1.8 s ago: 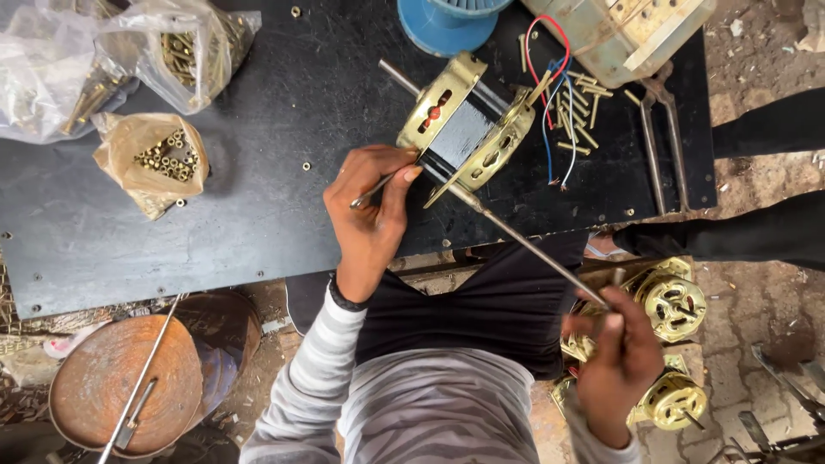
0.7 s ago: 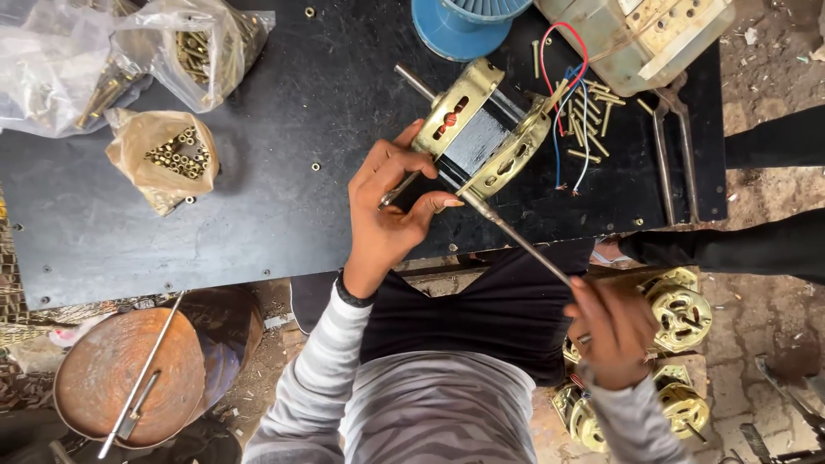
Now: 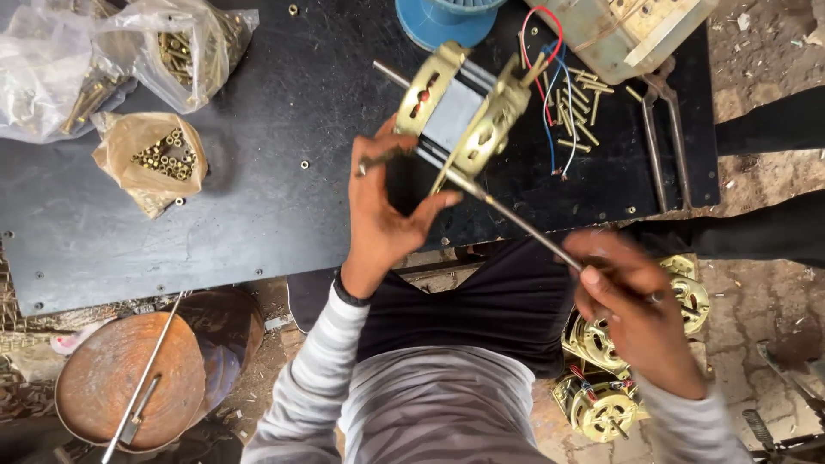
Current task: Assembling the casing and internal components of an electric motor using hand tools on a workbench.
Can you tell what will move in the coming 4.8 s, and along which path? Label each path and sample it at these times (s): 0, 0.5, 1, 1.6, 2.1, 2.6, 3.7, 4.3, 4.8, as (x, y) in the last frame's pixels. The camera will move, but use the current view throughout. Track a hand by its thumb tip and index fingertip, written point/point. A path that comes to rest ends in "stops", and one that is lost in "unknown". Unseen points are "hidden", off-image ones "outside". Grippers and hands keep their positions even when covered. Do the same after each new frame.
brass-cased electric motor: (460, 116) (447, 104) (455, 107) (465, 116) (467, 124) (464, 124) (487, 137) (425, 153) (421, 156)
T-handle socket wrench: (531, 232) (518, 219) (515, 230) (513, 247) (509, 256) (504, 257) (507, 274) (541, 99) (536, 45)
small steel spanner: (384, 159) (354, 120) (370, 136) (406, 160) (412, 183) (408, 182) (421, 138) (365, 171) (342, 217)
left hand: (462, 200)/(414, 144) (444, 174)/(393, 117) (447, 185)/(408, 140) (453, 177)/(421, 155) (426, 138)/(424, 161) (418, 140)/(423, 162) (480, 84)/(486, 66) (404, 121)/(388, 145) (354, 184)/(339, 196)
right hand: (589, 274)/(572, 249) (606, 263)/(551, 276) (557, 286)/(589, 254) (555, 282)/(567, 276) (545, 290)/(552, 287) (541, 293)/(541, 285) (550, 320)/(525, 302) (504, 151)/(516, 108) (471, 125)/(482, 96)

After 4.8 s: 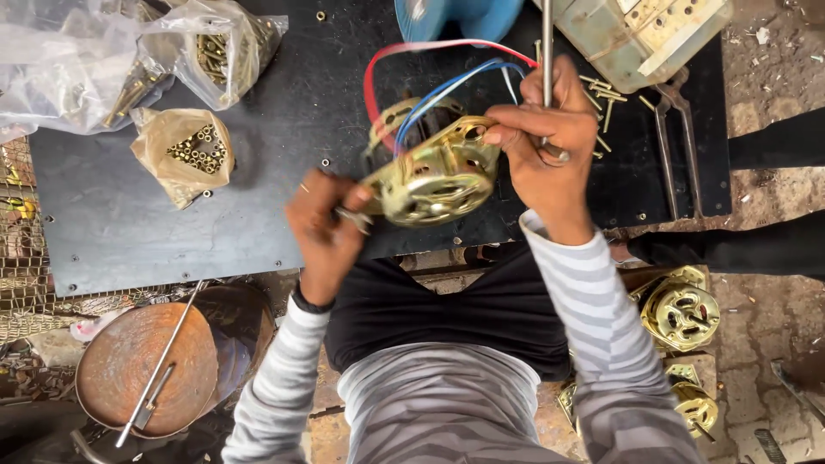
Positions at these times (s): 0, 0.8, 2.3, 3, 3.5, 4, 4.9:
brass-cased electric motor: (432, 161) (456, 147) (480, 152) (482, 146) (483, 150) stops
T-handle socket wrench: (547, 58) (509, 54) (539, 262) (565, 253) (569, 252) (583, 248) (583, 254)
small steel spanner: (353, 217) (367, 120) hidden (417, 171) (437, 171) (433, 178) (441, 168)
left hand: (366, 186)/(352, 196) (422, 86)/(410, 96) (488, 172)/(471, 132) (500, 170)/(463, 139) (507, 177)/(473, 139) (509, 193)/(474, 140) (510, 196)/(455, 122)
right hand: (481, 132)/(493, 105) (488, 119)/(477, 108) (566, 316)/(570, 287) (693, 315)/(651, 266) (584, 311)/(615, 264) (672, 318)/(657, 282) (669, 316)/(657, 283)

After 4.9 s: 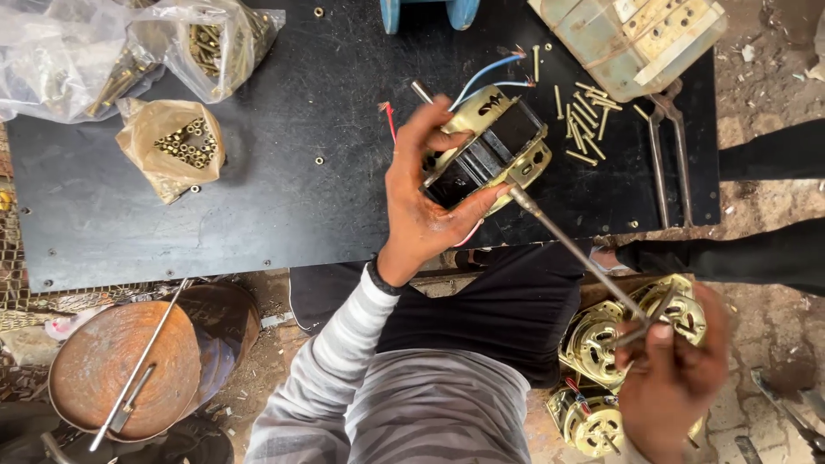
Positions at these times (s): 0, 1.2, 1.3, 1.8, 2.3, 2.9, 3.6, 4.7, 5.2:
brass-cased electric motor: (487, 151) (481, 145) (479, 145) (494, 153) (422, 175) (404, 172) (425, 172) (455, 162) (451, 162)
T-handle socket wrench: (580, 255) (584, 241) (578, 242) (558, 259) (505, 275) (491, 256) (510, 251) (526, 246) (523, 245)
small steel spanner: (445, 165) (427, 161) (429, 164) (437, 183) (353, 210) (305, 160) (338, 157) (392, 124) (354, 127)
left hand: (513, 194)/(459, 119) (499, 165)/(462, 110) (501, 168)/(471, 122) (515, 179)/(482, 134) (440, 185)/(393, 156) (359, 160)/(362, 168) (385, 135)/(396, 146) (428, 135)/(410, 154) (395, 116)/(405, 119)
right hand: (665, 316)/(653, 284) (626, 310)/(657, 267) (629, 309)/(648, 274) (581, 327)/(596, 300) (550, 319)/(540, 320) (540, 296)/(539, 278) (562, 295)/(562, 279) (594, 294)/(583, 274) (579, 288)/(566, 268)

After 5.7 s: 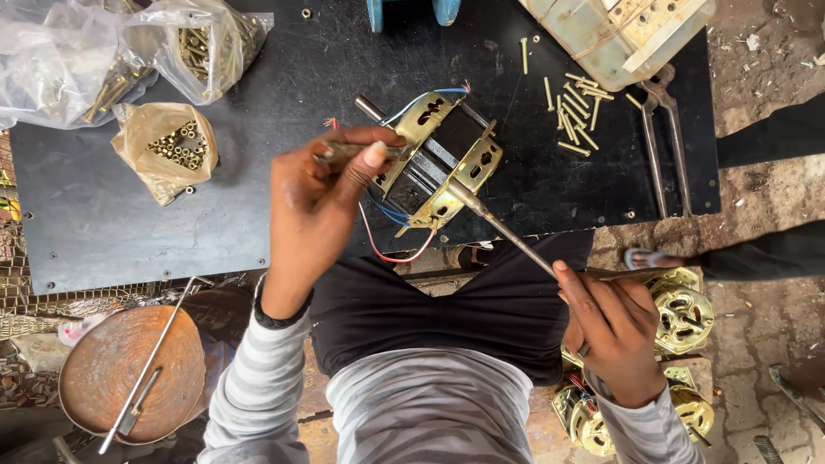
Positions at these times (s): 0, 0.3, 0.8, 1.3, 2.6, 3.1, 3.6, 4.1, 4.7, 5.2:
brass-cased electric motor: (438, 160) (442, 158) (448, 162) (456, 156) (460, 144) (434, 161) (468, 136) (468, 136) (473, 131) (477, 136)
T-handle socket wrench: (518, 242) (521, 241) (523, 256) (522, 262) (611, 179) (521, 60) (445, 67) (593, 125) (554, 234) (551, 231)
small steel spanner: (355, 152) (371, 155) (415, 145) (420, 150) (409, 113) (389, 189) (389, 210) (448, 303) (387, 158) (400, 177)
left hand: (381, 150)/(392, 133) (400, 149)/(407, 139) (436, 146)/(427, 152) (439, 142)/(434, 141) (419, 117)/(424, 99) (421, 168)/(417, 163) (409, 206)/(414, 202) (471, 285)/(497, 274) (402, 153)/(416, 132) (435, 170)/(424, 128)
right hand: (568, 285)/(560, 264) (576, 287)/(568, 266) (565, 309)/(570, 278) (565, 312)/(573, 302) (602, 253)/(600, 222) (492, 149)/(496, 131) (510, 151)/(493, 129) (555, 195)/(566, 173) (605, 289)/(602, 259) (616, 283)/(614, 261)

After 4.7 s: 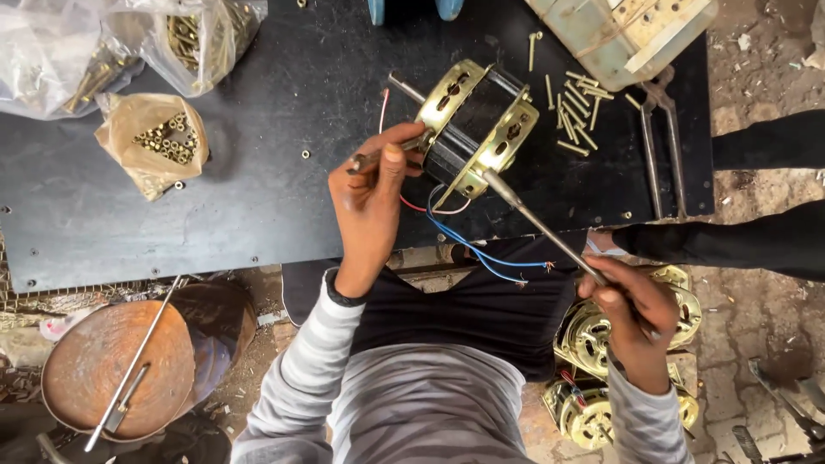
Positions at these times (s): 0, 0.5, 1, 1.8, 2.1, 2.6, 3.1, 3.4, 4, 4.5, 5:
T-handle socket wrench: (548, 233) (548, 230) (555, 242) (557, 235) (563, 234) (567, 243) (577, 238) (577, 238) (580, 248) (568, 256) (568, 241)
small steel spanner: (384, 155) (398, 174) (400, 186) (404, 184) (401, 187) (402, 181) (398, 186) (397, 189) (400, 189) (400, 193) (397, 185)
left hand: (401, 150)/(414, 128) (433, 167)/(422, 124) (480, 180)/(434, 131) (478, 166)/(433, 126) (479, 168)/(435, 127) (479, 170)/(428, 120) (478, 173)/(436, 132) (476, 199)/(434, 141) (470, 200)/(407, 126) (473, 197)/(436, 184) (468, 194)/(400, 128)
right hand: (598, 288)/(595, 258) (612, 283)/(610, 261) (685, 272)/(630, 236) (644, 289)/(627, 269) (621, 287)/(631, 262) (662, 293)/(644, 275) (668, 298)/(659, 277) (671, 327)/(677, 289) (677, 311)/(672, 283) (651, 339)/(638, 306) (664, 317)/(655, 286)

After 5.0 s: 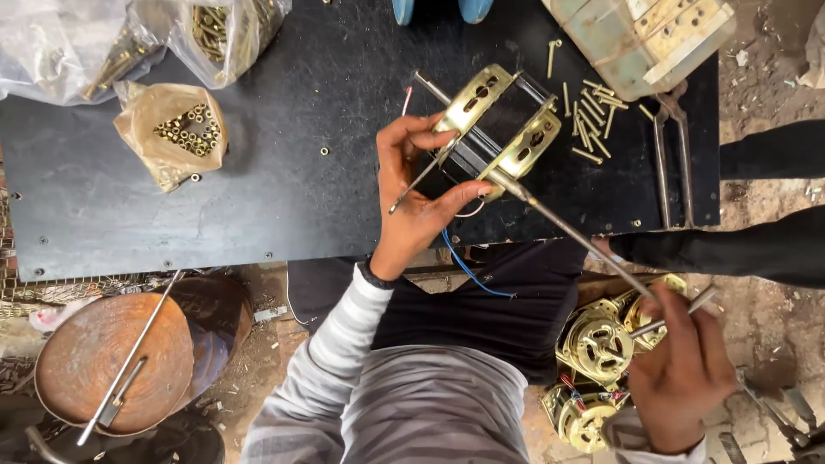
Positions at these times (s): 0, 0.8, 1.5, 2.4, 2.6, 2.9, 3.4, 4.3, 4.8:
brass-cased electric motor: (498, 131) (499, 107) (498, 129) (490, 125) stops
T-handle socket wrench: (580, 240) (557, 225) (559, 232) (572, 225) (554, 227) (553, 237) (590, 243) (549, 230) (536, 242)
small steel spanner: (418, 179) (427, 169) (423, 181) (415, 176) (413, 184) (418, 185) (411, 166) (404, 168) (400, 172)
left hand: (488, 191)/(424, 123) (493, 188)/(433, 142) (491, 189)/(427, 113) (484, 184)/(437, 114) (486, 189)/(451, 139) (488, 185)/(457, 174) (487, 175)/(437, 112) (484, 172)/(451, 153) (478, 183)/(449, 166)
right hand: (675, 316)/(667, 286) (633, 279)/(623, 257) (605, 280)/(604, 252) (623, 277)/(613, 276) (592, 282)/(605, 247) (613, 287)/(602, 291) (627, 306)/(688, 304) (598, 286)/(630, 265) (579, 292)/(592, 282)

